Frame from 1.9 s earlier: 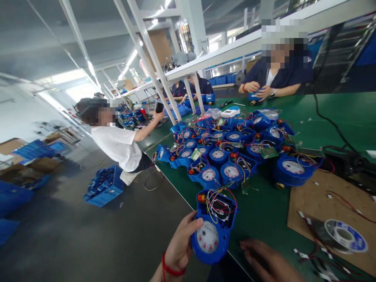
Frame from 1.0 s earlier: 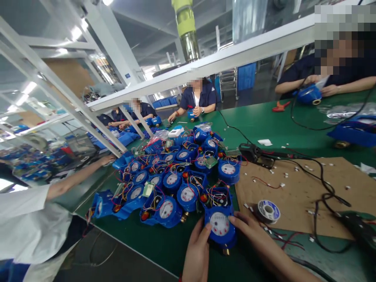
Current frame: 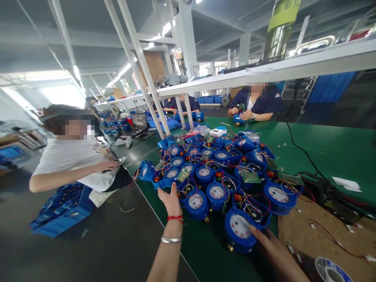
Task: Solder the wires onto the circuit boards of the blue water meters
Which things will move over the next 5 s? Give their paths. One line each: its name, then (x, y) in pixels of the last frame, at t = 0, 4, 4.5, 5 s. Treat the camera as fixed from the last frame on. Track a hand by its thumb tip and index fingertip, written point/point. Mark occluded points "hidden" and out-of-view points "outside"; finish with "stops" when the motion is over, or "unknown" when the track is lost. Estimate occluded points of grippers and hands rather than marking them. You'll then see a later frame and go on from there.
blue water meter: (246, 223) hidden (226, 205) (226, 205)

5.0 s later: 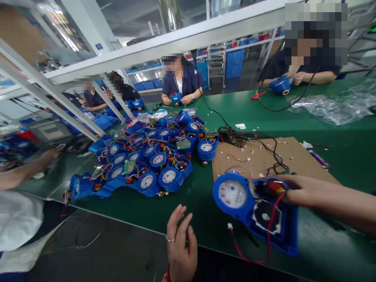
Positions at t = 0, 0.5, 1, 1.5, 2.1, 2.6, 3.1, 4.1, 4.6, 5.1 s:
blue water meter: (256, 207) (202, 197) (204, 195) (205, 198) (205, 198) (205, 198) (207, 193) (203, 180) stops
green circuit board: hidden hidden hidden (189, 188) (208, 187) (223, 189) (230, 182) (237, 170) (235, 171) (231, 171)
red and black wire with white connector: (261, 259) (217, 215) (220, 209) (220, 209) (229, 188) (246, 202) (255, 199) (251, 187) hidden hidden
left hand: (188, 228)/(192, 215) (189, 218)/(185, 201) (192, 203)/(189, 192) (184, 193)/(181, 189) (202, 194)/(195, 181) (214, 192)/(208, 177) (208, 203)/(199, 182) (236, 192)/(242, 182) (229, 183)/(232, 178) (232, 186)/(233, 176)
right hand: (270, 196)/(248, 182) (213, 183)/(195, 175) (235, 198)/(226, 191) (243, 210)/(235, 206) (231, 186)/(223, 184) (231, 185)/(222, 189) (233, 180)/(231, 187) (239, 170)/(237, 175) (239, 168)/(235, 165) (233, 169)/(232, 164)

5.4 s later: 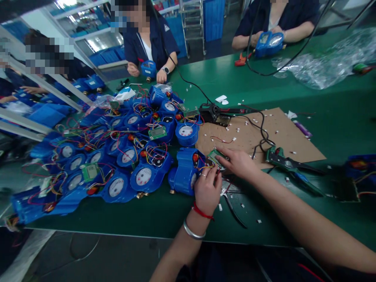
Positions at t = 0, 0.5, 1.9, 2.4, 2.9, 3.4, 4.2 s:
black soldering iron: (227, 111) (227, 111) (282, 176) (279, 178) (276, 179) (276, 181) (280, 180)
left hand: (219, 175)/(219, 165) (218, 175)/(219, 166) (219, 178)/(220, 170) (219, 177)/(221, 173) (218, 176)/(221, 175) (218, 177)/(221, 178) (218, 178)/(221, 179)
right hand: (218, 158)/(215, 148) (227, 116)/(225, 121) (259, 171)/(258, 160) (249, 173)/(248, 169) (247, 174)/(245, 171) (247, 177)/(245, 172) (251, 174)/(249, 171)

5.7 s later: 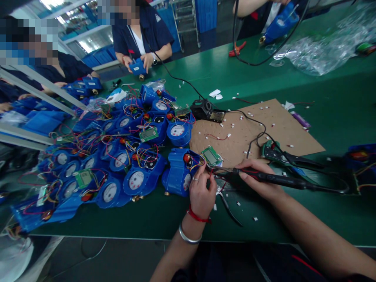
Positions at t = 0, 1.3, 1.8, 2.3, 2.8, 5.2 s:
green circuit board: (211, 157) (212, 154) (212, 154) (203, 143) (206, 153) (206, 153)
black soldering iron: (270, 178) hidden (290, 168) (293, 167) (298, 165) hidden
red and black wire with white connector: hidden hidden hidden (211, 158) (200, 150) hidden
left hand: (211, 178)/(214, 180) (195, 171)/(203, 162) (199, 155)/(199, 156) (199, 143)/(201, 148) (197, 141)/(199, 142) unknown

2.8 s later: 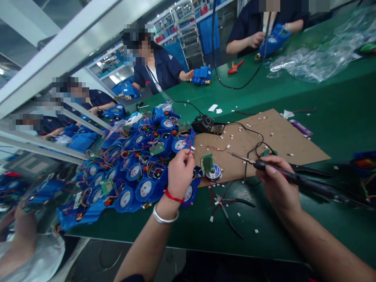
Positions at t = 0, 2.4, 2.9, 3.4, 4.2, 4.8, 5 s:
black soldering iron: (285, 174) hidden hidden (223, 121) stops
green and black wire stripper: (273, 156) (273, 156) (273, 156) (273, 156) (284, 168) (314, 212) (271, 202)
red and black wire with white connector: (194, 161) hidden hidden hidden (243, 207) (232, 189) (229, 189)
right hand: (266, 168)/(264, 161) (196, 115)/(201, 113) (201, 111)/(206, 108) (196, 223)/(202, 202) (291, 184)/(294, 164) (336, 254)/(293, 211) (268, 234)/(250, 208)

